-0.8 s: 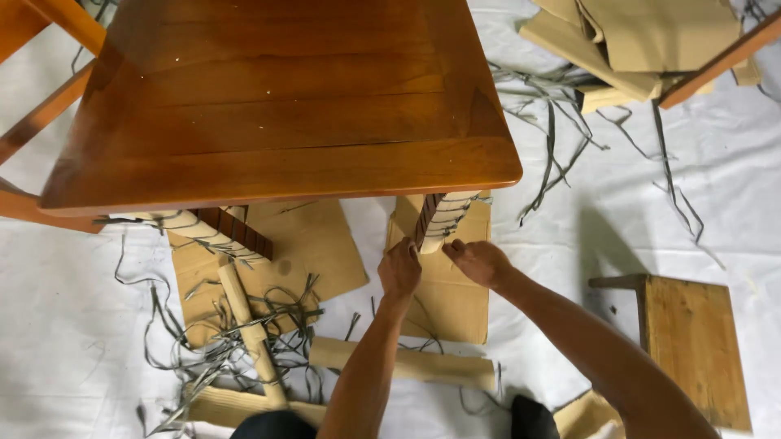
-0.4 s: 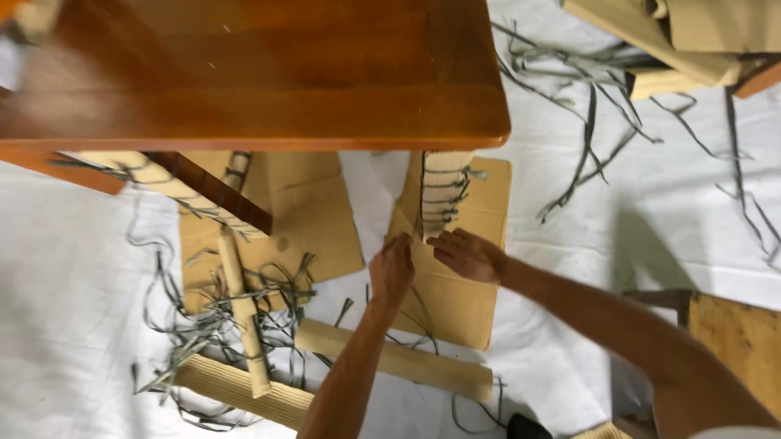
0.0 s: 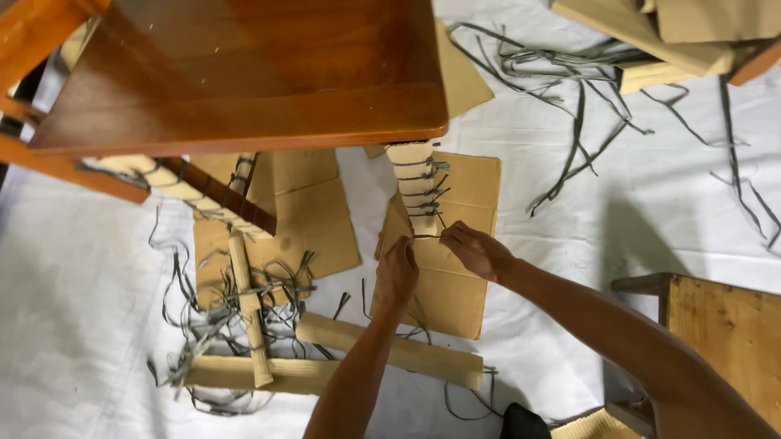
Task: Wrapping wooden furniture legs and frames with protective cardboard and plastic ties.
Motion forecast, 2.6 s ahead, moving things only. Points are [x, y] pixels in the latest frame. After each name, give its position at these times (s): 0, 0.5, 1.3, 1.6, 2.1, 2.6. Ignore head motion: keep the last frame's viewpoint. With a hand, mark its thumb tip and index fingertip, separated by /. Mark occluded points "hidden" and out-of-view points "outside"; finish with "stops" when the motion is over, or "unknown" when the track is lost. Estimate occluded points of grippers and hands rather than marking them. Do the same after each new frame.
dark grey plastic tie: [427, 237] [418, 230] [415, 227] [418, 226] [417, 225] [426, 235]
left hand: [406, 249]/[411, 245] [405, 256]/[411, 248] [420, 245]/[420, 249] [412, 234]/[417, 227] [421, 227]/[425, 236] [414, 240]/[414, 242]
right hand: [449, 243]/[440, 240] [434, 235]/[426, 225] [425, 237]/[419, 237] [425, 233]/[422, 235] [427, 229]/[424, 229] [442, 228]/[440, 230]

